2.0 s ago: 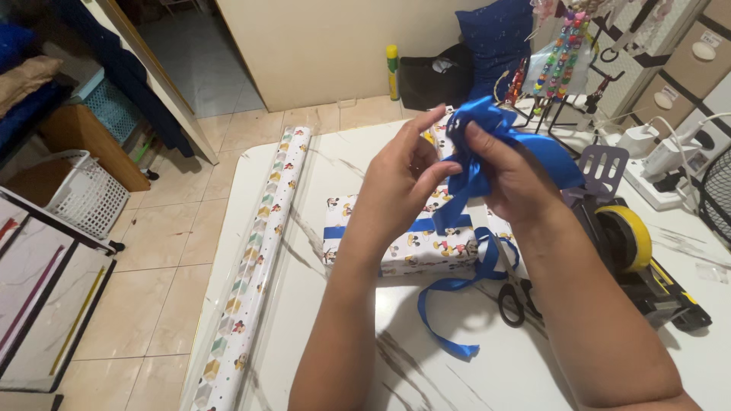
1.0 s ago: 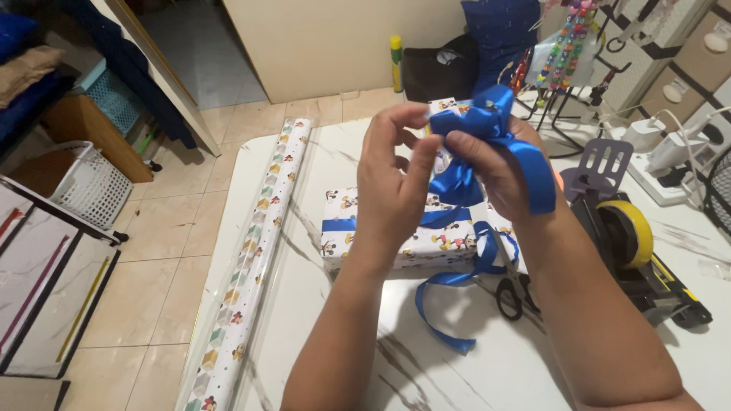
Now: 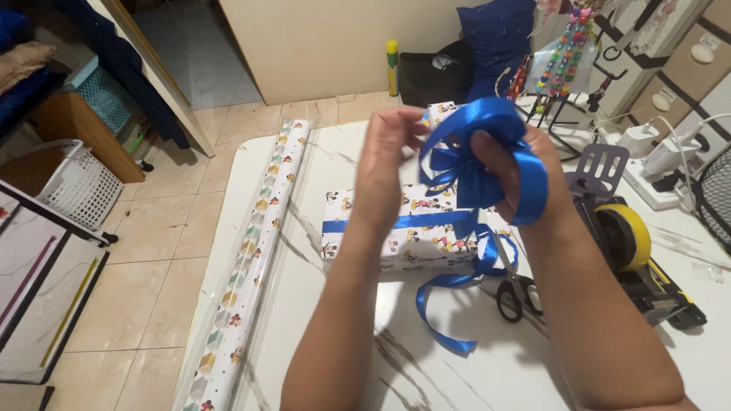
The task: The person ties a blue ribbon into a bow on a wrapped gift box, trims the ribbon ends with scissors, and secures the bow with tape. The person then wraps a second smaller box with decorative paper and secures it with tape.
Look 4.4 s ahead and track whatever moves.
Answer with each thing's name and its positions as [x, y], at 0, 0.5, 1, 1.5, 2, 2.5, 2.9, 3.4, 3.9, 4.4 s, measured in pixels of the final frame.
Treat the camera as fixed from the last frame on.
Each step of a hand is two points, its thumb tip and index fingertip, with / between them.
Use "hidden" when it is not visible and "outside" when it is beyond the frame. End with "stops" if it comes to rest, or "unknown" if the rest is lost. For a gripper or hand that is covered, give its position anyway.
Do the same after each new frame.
blue satin ribbon bow: [468, 160] [450, 161] [455, 167] [458, 174] [471, 173] [461, 163] [451, 188] [441, 170] [428, 156] [434, 149]
left hand: [393, 124]/[416, 121] [418, 144]/[428, 133] [444, 151]/[402, 121] [444, 167]/[430, 160] [451, 179]/[468, 172] [435, 150]/[424, 132] [419, 133]/[444, 138] [425, 135]/[431, 141] [390, 122]/[403, 132] [396, 119]/[405, 124]
right hand: [479, 138]/[466, 131] [488, 116]/[469, 121] [457, 143]/[459, 147] [453, 154]/[455, 163] [481, 141]/[462, 136] [468, 147]/[463, 133] [459, 182]/[465, 176] [453, 200]/[462, 191] [495, 118]/[478, 126] [461, 140]/[466, 130]

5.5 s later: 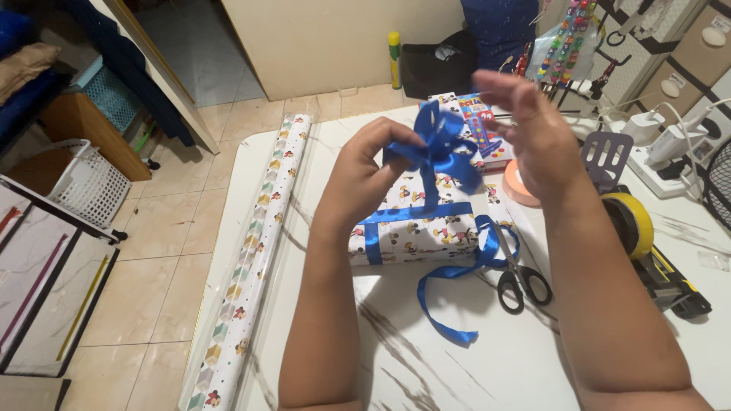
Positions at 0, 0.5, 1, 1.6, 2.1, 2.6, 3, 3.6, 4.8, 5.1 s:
blue satin ribbon bow: [440, 148] [409, 188] [390, 203] [394, 183] [408, 176] [402, 182] [387, 192] [372, 209] [379, 210] [405, 193]
left hand: [410, 162]/[418, 147] [382, 187]/[385, 176] [377, 201]/[381, 183] [379, 196]/[379, 156] [380, 200]/[388, 194] [376, 200]/[380, 190] [377, 202]/[368, 191] [370, 215]/[350, 183] [363, 218]/[361, 207] [390, 203]/[388, 178]
right hand: [531, 94]/[485, 82] [452, 179]/[456, 191] [398, 186]/[390, 191] [399, 187]/[394, 168] [441, 188]/[407, 186] [414, 192]/[400, 178] [386, 191]/[381, 191] [428, 156]/[417, 149] [449, 171]/[428, 152] [543, 183]/[530, 166]

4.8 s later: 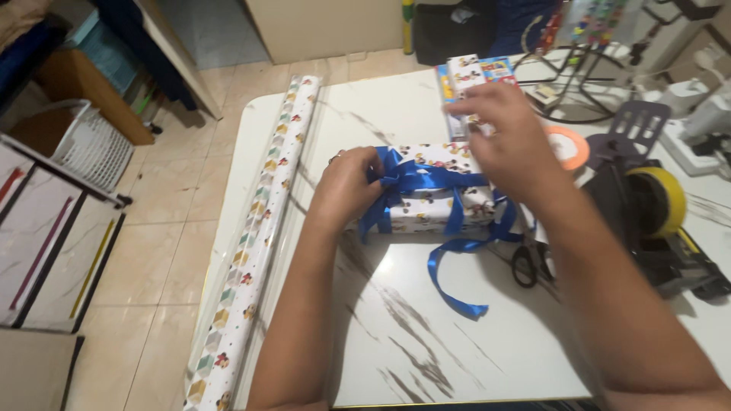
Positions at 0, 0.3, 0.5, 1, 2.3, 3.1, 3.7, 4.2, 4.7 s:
blue satin ribbon bow: [394, 177] [418, 158] [417, 144] [509, 179] [562, 268] [545, 261] [535, 249] stops
piece of clear tape: hidden hidden hidden hidden hidden [728, 279] [600, 188] [516, 105] [527, 108]
left hand: [378, 184]/[375, 173] [408, 168]/[407, 140] [419, 157]/[414, 130] [530, 174]/[556, 150] [606, 266]/[637, 269] [597, 292]/[655, 218] [592, 192]/[587, 176] [440, 78]/[496, 96] [459, 86]/[519, 101]
right hand: [476, 134]/[454, 111] [583, 151]/[569, 131] [648, 163]/[638, 140] [719, 234]/[707, 234] outside outside [596, 207]/[603, 204] [557, 127]/[534, 117] [553, 120]/[544, 113]

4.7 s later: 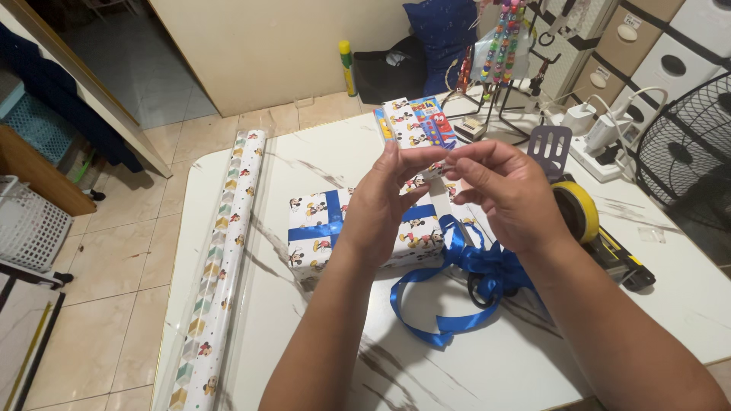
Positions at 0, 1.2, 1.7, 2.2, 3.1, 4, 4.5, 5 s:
blue satin ribbon bow: [493, 269] [493, 269] [493, 269] [493, 269] [493, 269] [484, 256] [505, 227] [490, 216]
piece of clear tape: [445, 156] [455, 140] [537, 177] [389, 206] [328, 227] [335, 227] stops
left hand: [386, 146]/[438, 152] [449, 173]/[451, 133] [477, 175]/[520, 168] [302, 175]/[320, 169] [318, 247]/[324, 237] [362, 210]/[358, 204] [520, 246]/[511, 224] [474, 230]/[488, 227]
right hand: [468, 163]/[461, 158] [464, 204]/[452, 158] [545, 187]/[534, 178] [398, 210]/[398, 206] [338, 219]/[337, 211] [507, 257]/[507, 242] [556, 220]/[546, 207] [579, 211]/[578, 198]

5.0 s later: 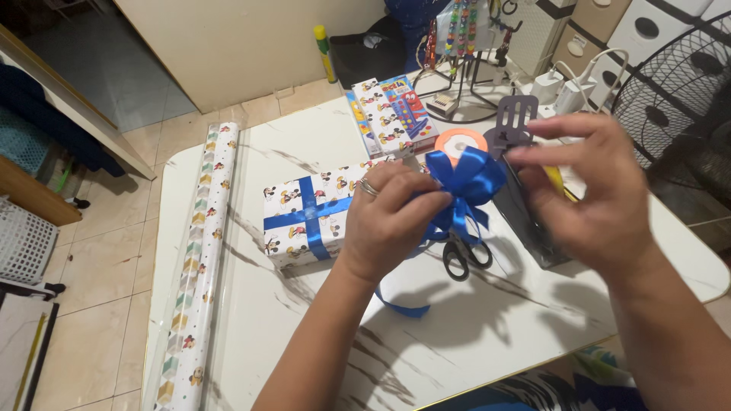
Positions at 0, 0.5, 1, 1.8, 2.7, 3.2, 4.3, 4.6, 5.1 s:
blue satin ribbon bow: [461, 192] [469, 197] [512, 191] [505, 197] [532, 222] stops
piece of clear tape: hidden hidden hidden [585, 236] [530, 217] [510, 183] [539, 162] [543, 162] [526, 158]
left hand: [431, 203]/[442, 199] [438, 207]/[448, 204] [491, 201]/[490, 200] [462, 205]/[475, 201] [523, 221]/[518, 207] [455, 167]/[504, 180] [506, 195]/[525, 166] [515, 205]/[529, 167] [525, 213]/[523, 156]
right hand: [527, 176]/[523, 163] [531, 187]/[535, 166] [580, 220]/[574, 228] [594, 252]/[594, 252] [542, 228]/[534, 217] [544, 191]/[529, 183] [558, 173]/[550, 165] [559, 164]/[558, 163] [535, 197]/[535, 166]

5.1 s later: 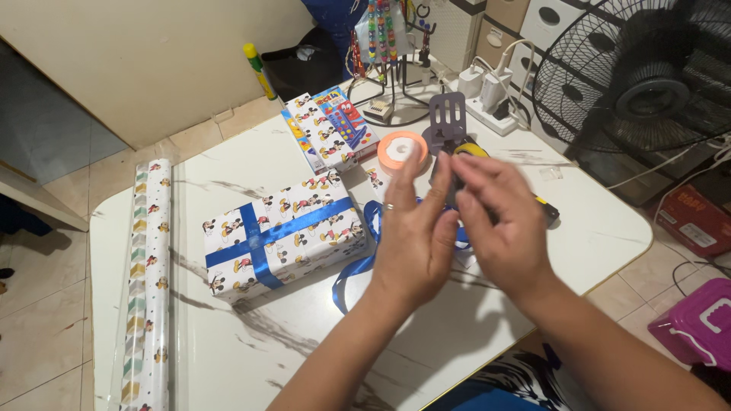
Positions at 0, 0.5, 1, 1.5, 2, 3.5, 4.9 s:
blue satin ribbon bow: [457, 232] [457, 232] [457, 232] [434, 205] [433, 191] [424, 223] [228, 255]
piece of clear tape: [448, 158] [459, 160] [459, 176] [473, 189] [452, 193] hidden hidden
left hand: [455, 211]/[445, 157] [409, 199]/[448, 160] [445, 210]/[454, 173] [421, 201]/[409, 171] [425, 195]/[414, 164] [412, 212]/[411, 198] [235, 246]/[230, 249]
right hand: [463, 194]/[458, 164] [479, 162]/[464, 160] [467, 178]/[467, 175] [486, 186]/[480, 187] [461, 196]/[462, 193] [442, 200]/[441, 187] [250, 228]/[252, 229]

